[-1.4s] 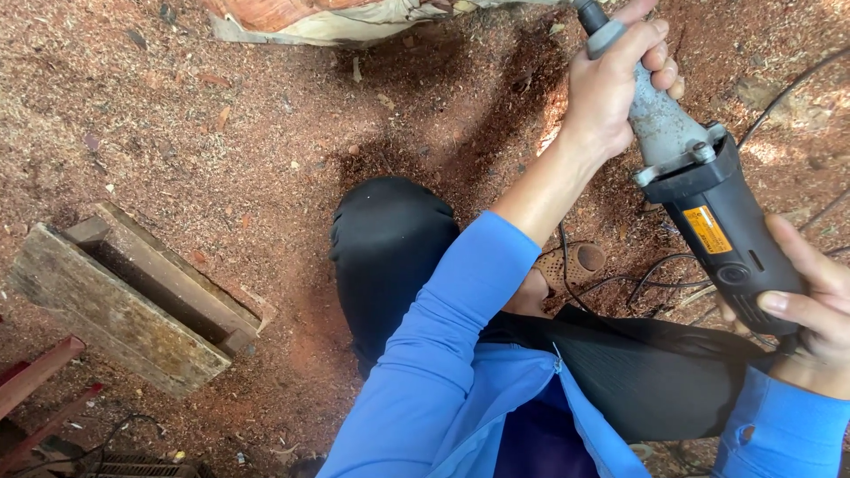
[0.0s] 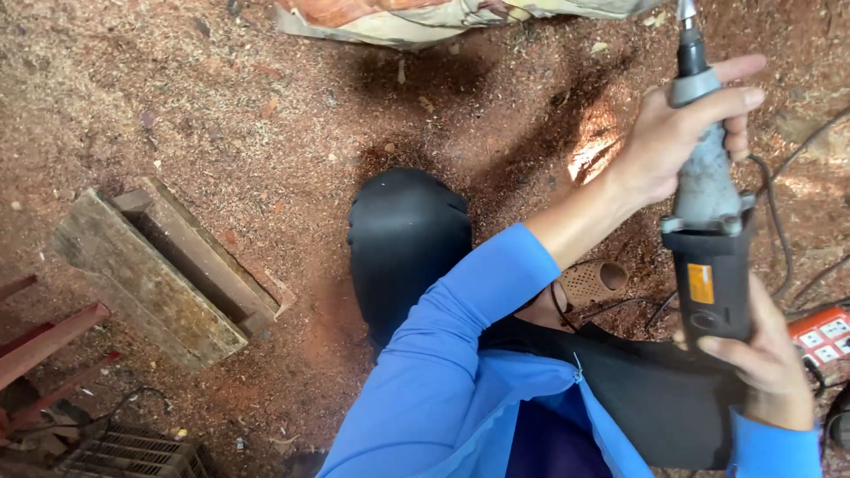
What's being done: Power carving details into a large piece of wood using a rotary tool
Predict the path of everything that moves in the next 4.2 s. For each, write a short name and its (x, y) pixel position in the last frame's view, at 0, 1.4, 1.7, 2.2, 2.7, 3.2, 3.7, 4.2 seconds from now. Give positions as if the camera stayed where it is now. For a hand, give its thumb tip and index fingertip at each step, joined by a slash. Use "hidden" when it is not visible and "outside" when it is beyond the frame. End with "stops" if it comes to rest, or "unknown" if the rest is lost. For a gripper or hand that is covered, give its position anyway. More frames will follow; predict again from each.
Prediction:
black and gray corded rotary grinder: (707, 239) (538, 145) (541, 146) (538, 146) (541, 144) (563, 146) (560, 137) (621, 129)
left hand: (749, 100)/(768, 60) (497, 43)/(511, 30) (493, 53)/(520, 26) (495, 46)/(520, 24) (498, 47)/(531, 16) (523, 40)/(530, 9) (513, 47)/(534, 19) (557, 42)/(570, 6)
right hand: (708, 350)/(711, 261) (571, 244)/(585, 151) (574, 240)/(589, 149) (563, 241)/(589, 149) (565, 237)/(596, 148) (592, 242)/(608, 147) (597, 232)/(612, 140) (656, 219)/(684, 146)

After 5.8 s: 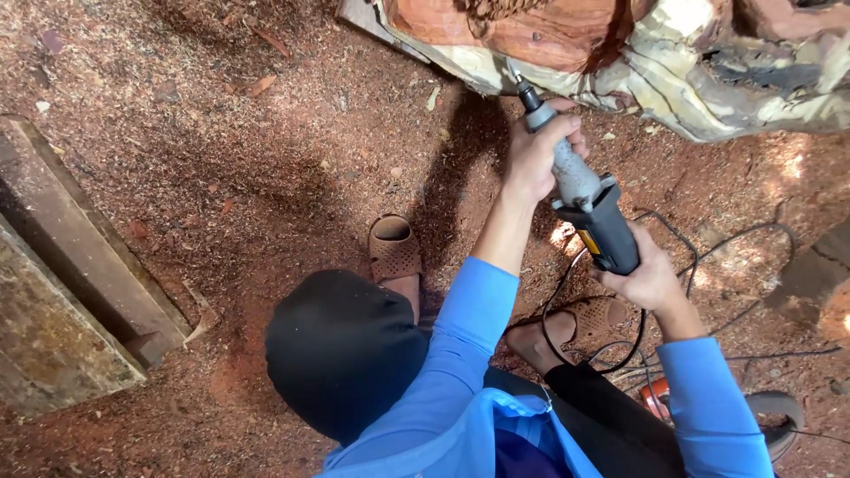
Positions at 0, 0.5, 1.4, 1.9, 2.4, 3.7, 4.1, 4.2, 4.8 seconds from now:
black and gray corded rotary grinder: (590, 207) (583, 205) (489, 197) (491, 200) (495, 206) (475, 184) (474, 182) (475, 183) (486, 196)
left hand: (580, 120)/(579, 101) (588, 113)/(581, 100) (500, 101)/(492, 90) (504, 103)/(500, 109) (505, 108)/(503, 101) (487, 71)/(487, 81) (487, 70)/(485, 78) (485, 72)/(484, 80) (489, 87)/(487, 90)
right hand: (586, 277)/(611, 222) (568, 276)/(597, 223) (477, 278)/(496, 235) (481, 283)/(492, 248) (486, 291)/(506, 232) (487, 316)/(520, 218) (480, 317)/(518, 217) (484, 317)/(520, 218) (506, 323)/(530, 226)

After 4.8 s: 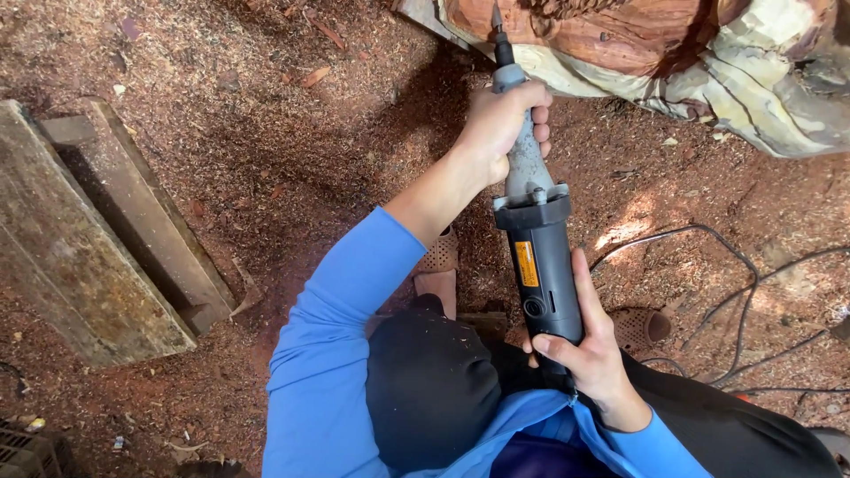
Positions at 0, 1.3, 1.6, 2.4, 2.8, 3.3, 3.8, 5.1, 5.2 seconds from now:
left hand: (550, 101)/(547, 104) (553, 107)/(548, 103) (553, 110)/(546, 99) (556, 108)/(547, 101) (556, 129)/(550, 123) (526, 106)/(522, 109) (538, 106)/(527, 100) (529, 111)/(524, 92) (529, 111)/(521, 85)
right hand: (537, 347)/(575, 250) (567, 355)/(594, 249) (565, 353)/(592, 250) (563, 344)/(589, 247) (546, 344)/(576, 253) (523, 307)/(558, 231) (529, 311)/(560, 230) (522, 307)/(550, 228) (523, 305)/(551, 228)

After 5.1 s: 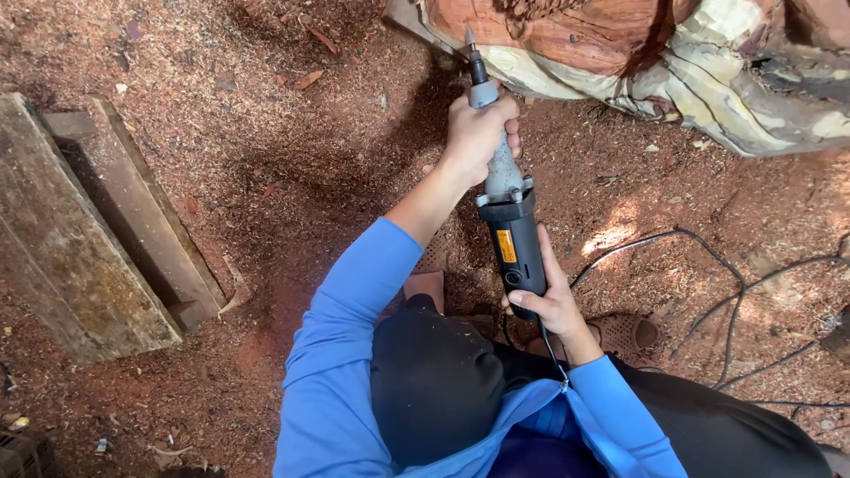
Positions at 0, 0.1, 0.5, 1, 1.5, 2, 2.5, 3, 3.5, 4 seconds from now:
black and gray corded rotary grinder: (507, 208) (508, 208) (515, 216) (475, 192) (310, 190) (357, 180) (440, 164) (437, 140) stops
left hand: (516, 110)/(511, 93) (516, 110)/(509, 87) (532, 115)/(523, 105) (460, 86)/(460, 74) (199, 75)/(219, 60) (272, 37)/(305, 14) (468, 31)/(473, 46) (466, 20)/(467, 34) (463, 28)/(462, 37) (464, 31)/(463, 43)
right hand: (514, 302)/(540, 224) (515, 300)/(541, 225) (519, 311)/(543, 231) (501, 287)/(517, 196) (414, 273)/(364, 205) (443, 290)/(406, 195) (419, 293)/(482, 206) (420, 270)/(477, 179) (421, 274)/(475, 182) (420, 281)/(475, 183)

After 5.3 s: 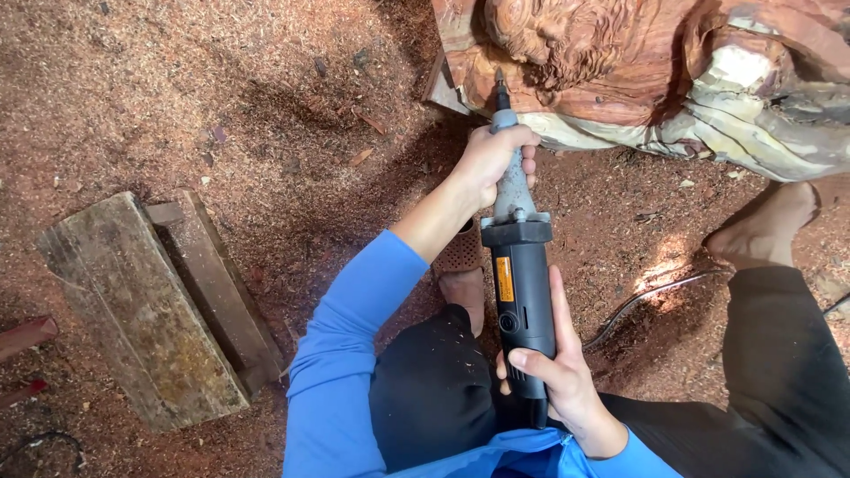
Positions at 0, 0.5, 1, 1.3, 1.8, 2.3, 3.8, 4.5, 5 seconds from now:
black and gray corded rotary grinder: (517, 235) (514, 232) (513, 235) (512, 230) (502, 223) (504, 225) (515, 230) (521, 234) (524, 240)
left hand: (534, 139)/(533, 142) (530, 135)/(529, 139) (530, 139)/(528, 139) (525, 126)/(521, 133) (521, 122)/(520, 128) (524, 123)/(522, 132) (530, 131)/(530, 142) (538, 137)/(536, 145) (534, 146)/(534, 151)
right hand: (517, 363)/(555, 266) (516, 359)/(552, 264) (512, 364)/(551, 267) (509, 357)/(550, 264) (494, 346)/(538, 254) (498, 350)/(541, 256) (519, 360)/(555, 262) (528, 363)/(560, 265) (540, 366)/(564, 269)

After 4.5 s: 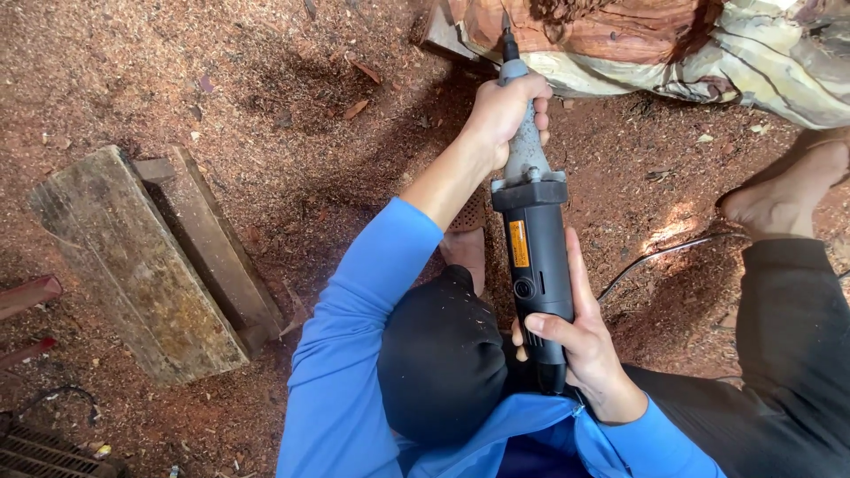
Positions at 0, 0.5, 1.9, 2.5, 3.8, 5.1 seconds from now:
black and gray corded rotary grinder: (529, 195) (532, 202) (546, 209) (550, 208) (555, 214) (596, 235)
left hand: (549, 90)/(547, 100) (545, 101)/(545, 107) (552, 109)/(550, 114) (559, 107)/(556, 112) (567, 114)/(562, 117) (613, 132)/(611, 132)
right hand: (533, 328)/(570, 228) (546, 331)/(574, 232) (568, 337)/(590, 232) (572, 337)/(593, 231) (574, 339)/(595, 239) (608, 361)/(635, 264)

